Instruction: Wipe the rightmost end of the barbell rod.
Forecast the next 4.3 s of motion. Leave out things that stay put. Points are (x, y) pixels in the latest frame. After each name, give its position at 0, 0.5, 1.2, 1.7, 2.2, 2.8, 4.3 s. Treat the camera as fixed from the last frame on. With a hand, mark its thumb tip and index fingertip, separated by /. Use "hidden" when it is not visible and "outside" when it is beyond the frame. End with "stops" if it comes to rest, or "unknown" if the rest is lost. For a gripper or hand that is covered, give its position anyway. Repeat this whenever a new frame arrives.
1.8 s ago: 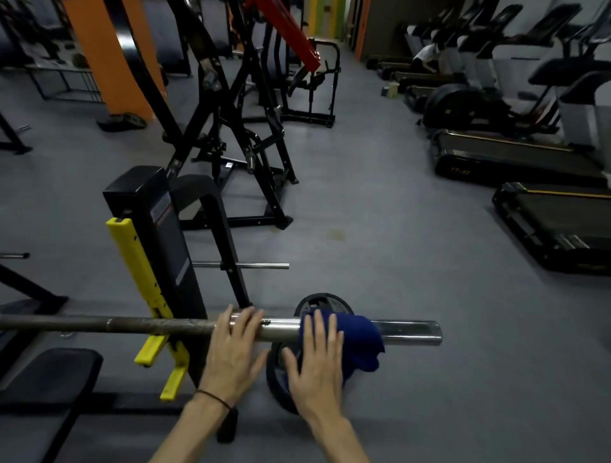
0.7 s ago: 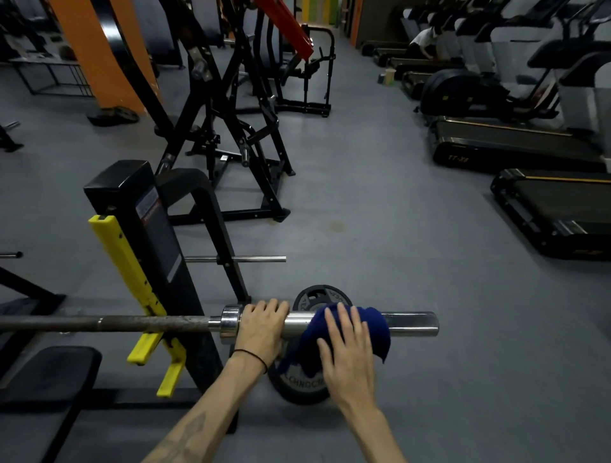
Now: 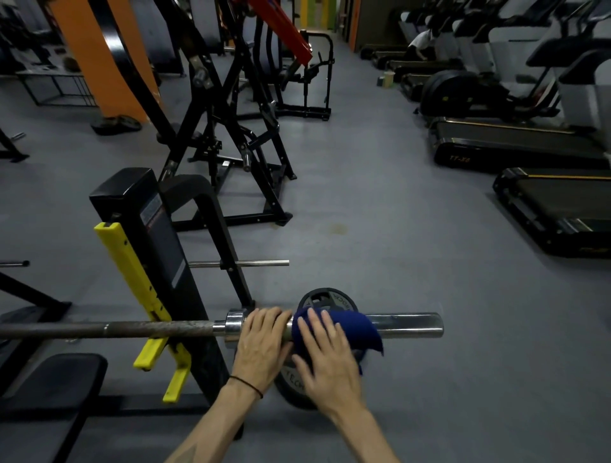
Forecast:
blue cloth: (342, 331) (347, 337) (356, 337) (345, 337) (359, 340) (366, 334) (377, 338)
left hand: (289, 347)/(289, 314) (296, 333)/(289, 316) (291, 351)/(290, 318) (300, 340)/(293, 314) (299, 341)/(300, 310) (301, 344)/(298, 315) (312, 337)/(305, 312)
right hand: (296, 353)/(305, 316) (327, 342)/(331, 310) (305, 351)/(316, 317) (330, 349)/(333, 316) (354, 334)/(364, 309) (309, 344)/(326, 313) (357, 331)/(372, 310)

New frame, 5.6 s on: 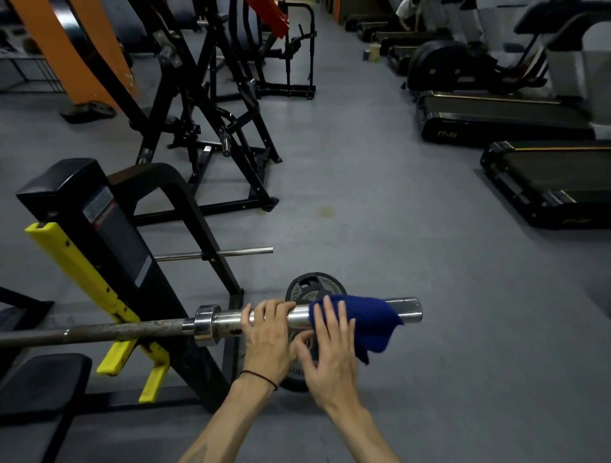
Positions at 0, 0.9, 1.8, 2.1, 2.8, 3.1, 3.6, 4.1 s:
blue cloth: (357, 323) (349, 326) (376, 321) (373, 324) (371, 323) (378, 318) (389, 327) (401, 322)
left hand: (308, 330)/(291, 308) (306, 316)/(294, 303) (314, 332)/(305, 306) (320, 323)/(307, 305) (327, 330)/(321, 305) (334, 330)/(321, 305) (343, 318)/(320, 305) (341, 322)/(328, 298)
right hand: (301, 336)/(320, 304) (351, 324)/(355, 298) (335, 326)/(355, 301) (366, 319)/(378, 297) (362, 327)/(367, 299) (344, 338)/(351, 306) (373, 327)/(378, 297) (364, 323)/(383, 297)

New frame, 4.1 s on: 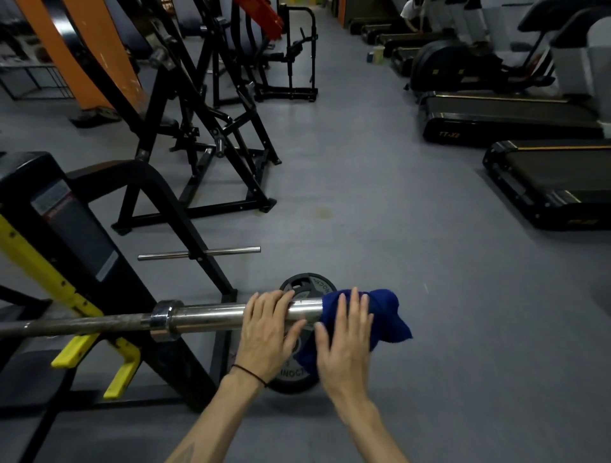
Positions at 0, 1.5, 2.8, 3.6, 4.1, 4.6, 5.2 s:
blue cloth: (361, 320) (351, 322) (351, 317) (351, 319) (346, 324) (358, 314) (329, 318)
left hand: (300, 319)/(290, 295) (305, 301)/(288, 305) (311, 324)/(293, 302) (296, 330)/(289, 299) (300, 331)/(290, 301) (302, 327)/(290, 302) (303, 317)/(292, 297)
right hand: (323, 320)/(345, 294) (336, 326)/(354, 297) (307, 349)/(317, 310) (302, 352)/(315, 309) (346, 323)/(354, 293) (318, 326)/(340, 294) (329, 332)/(332, 294)

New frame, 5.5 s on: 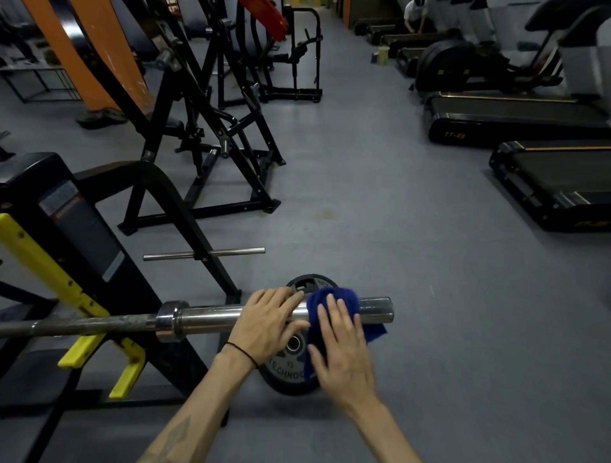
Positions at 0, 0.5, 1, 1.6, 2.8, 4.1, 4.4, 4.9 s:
blue cloth: (336, 319) (351, 324) (368, 318) (328, 320) (335, 322) (304, 326) (272, 321) (296, 326)
left hand: (307, 318)/(299, 292) (281, 323)/(258, 300) (281, 322)/(259, 302) (278, 324)/(262, 303) (270, 326)/(260, 300) (230, 340)/(227, 312) stops
right hand: (315, 341)/(326, 303) (348, 331)/(358, 299) (335, 334)/(360, 303) (274, 348)/(286, 307) (286, 316)/(315, 295) (288, 319)/(315, 297) (262, 336)/(273, 299) (283, 318)/(308, 296)

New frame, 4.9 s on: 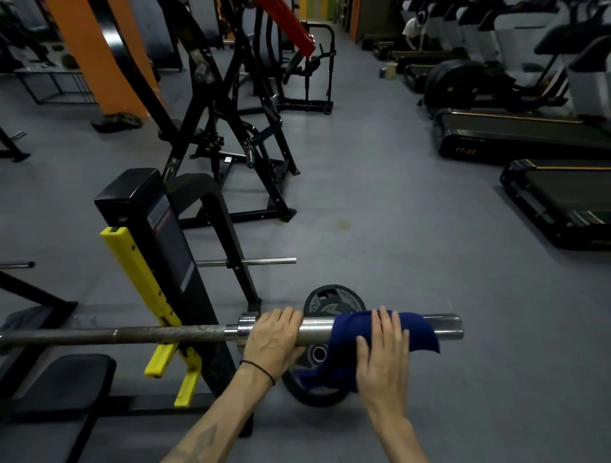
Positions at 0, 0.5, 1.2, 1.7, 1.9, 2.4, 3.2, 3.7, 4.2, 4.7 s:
blue cloth: (372, 341) (386, 336) (364, 343) (377, 344) (360, 336) (369, 340) (364, 337) (363, 341) (366, 339) (371, 344)
left hand: (301, 354)/(297, 327) (312, 343)/(295, 317) (315, 351)/(296, 323) (316, 346)/(293, 317) (318, 346)/(297, 316) (313, 343)/(300, 317) (317, 337)/(301, 317) (320, 331)/(294, 321) (322, 323)/(297, 324) (321, 310)/(295, 327)
right hand: (362, 333)/(379, 311) (332, 335)/(356, 311) (362, 339)/(375, 313) (356, 337)/(375, 314) (309, 357)/(323, 320) (320, 356)/(333, 318) (313, 354)/(330, 318) (337, 350)/(347, 317) (364, 342)/(380, 312) (358, 334)/(380, 311)

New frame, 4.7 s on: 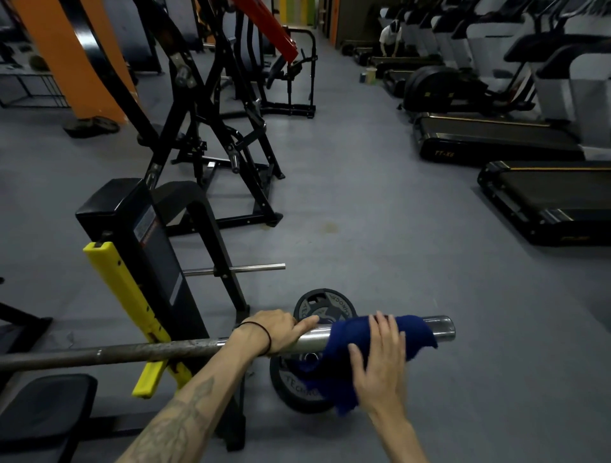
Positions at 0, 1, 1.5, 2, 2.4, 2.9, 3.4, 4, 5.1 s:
blue cloth: (368, 349) (368, 341) (334, 350) (305, 350) (315, 353) (306, 344) (300, 351) stops
left hand: (317, 318)/(289, 335) (285, 314)/(271, 330) (259, 332)/(256, 324) (253, 332)/(251, 330) (247, 333)/(247, 334) (248, 335)/(247, 334) (250, 313)/(249, 319) (244, 354)/(244, 324) (243, 352)/(237, 314)
right hand: (354, 340)/(374, 315) (304, 344)/(334, 316) (265, 362)/(287, 322) (249, 380)/(259, 327) (260, 379)/(273, 326) (262, 386)/(262, 328) (272, 381)/(265, 325) (316, 374)/(326, 324) (276, 389)/(273, 334)

